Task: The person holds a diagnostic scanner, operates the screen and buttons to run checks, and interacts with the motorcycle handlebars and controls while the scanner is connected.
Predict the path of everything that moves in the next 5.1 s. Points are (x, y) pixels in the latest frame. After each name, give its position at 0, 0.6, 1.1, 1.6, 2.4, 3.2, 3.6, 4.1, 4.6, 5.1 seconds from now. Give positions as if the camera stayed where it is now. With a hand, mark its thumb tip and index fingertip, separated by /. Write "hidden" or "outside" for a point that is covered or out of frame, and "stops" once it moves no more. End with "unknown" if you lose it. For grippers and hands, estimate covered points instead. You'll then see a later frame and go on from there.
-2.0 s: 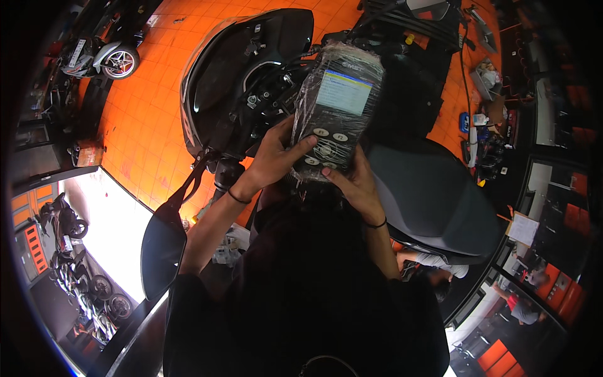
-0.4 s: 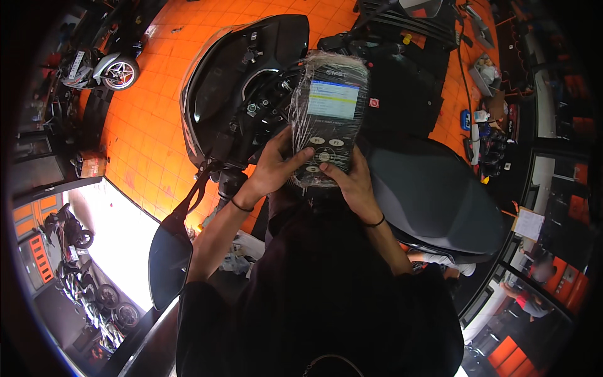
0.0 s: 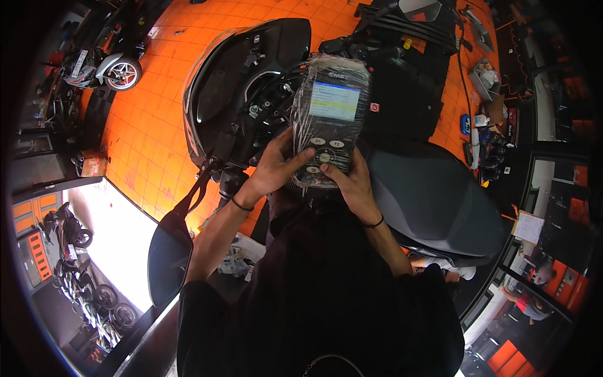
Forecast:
plastic-wrapped diagnostic scanner: (330, 121) (327, 122) (328, 123) (328, 122) (328, 122) (323, 118) (325, 116) (315, 115) stops
left hand: (313, 152)/(312, 128) (312, 151)/(309, 127) (311, 152)/(308, 126) (313, 151)/(309, 125) (312, 152)/(309, 127) (308, 148)/(305, 124) (311, 149)/(305, 123) (303, 148)/(297, 126) stops
right hand: (322, 165)/(331, 140) (320, 165)/(327, 141) (320, 166)/(327, 142) (321, 165)/(327, 141) (319, 167)/(326, 142) (375, 75)/(375, 48) (364, 70)/(353, 34) (366, 65)/(351, 38) (369, 67)/(354, 41) (372, 69)/(355, 42)

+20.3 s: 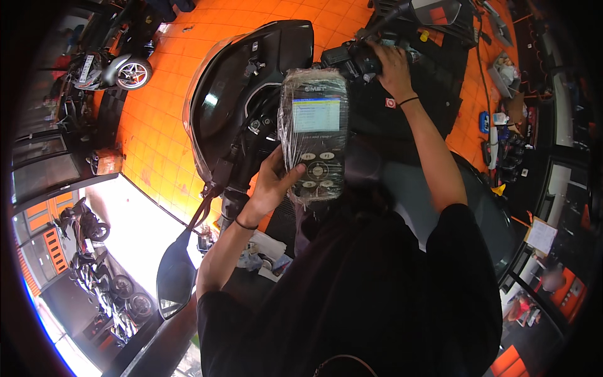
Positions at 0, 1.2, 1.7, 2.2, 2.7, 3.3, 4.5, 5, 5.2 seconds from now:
plastic-wrapped diagnostic scanner: (315, 135) (313, 126) (312, 124) (311, 126) (313, 139) (330, 148) hidden hidden hidden
left hand: (305, 168)/(300, 143) (299, 156)/(300, 140) (298, 155)/(301, 142) (294, 149)/(300, 137) (296, 158)/(302, 151) (321, 162)/(319, 149) (474, 230)/(470, 219) (471, 227)/(467, 217) (470, 227)/(466, 218)
right hand: (378, 67)/(373, 38) (312, 178)/(319, 140) (315, 178)/(320, 139) (317, 182)/(321, 142) (315, 182)/(327, 150) (366, 247)/(370, 246) (440, 278)/(445, 280) (444, 277)/(451, 280) (444, 277)/(450, 280)

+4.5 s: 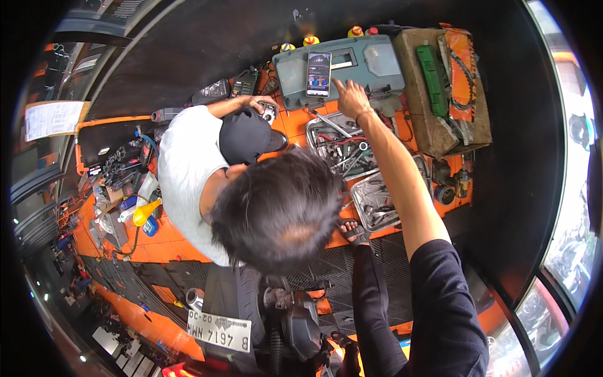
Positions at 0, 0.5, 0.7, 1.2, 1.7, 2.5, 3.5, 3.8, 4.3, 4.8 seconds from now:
left hand: (221, 349)/(220, 339) (222, 335)/(223, 326) (222, 334)/(225, 325) (228, 347)/(231, 338) outside outside outside outside outside outside
right hand: (343, 99)/(335, 79) (332, 80)/(323, 57) (332, 81)/(324, 58) (351, 99)/(357, 70) (395, 262)/(396, 244) outside outside outside outside outside

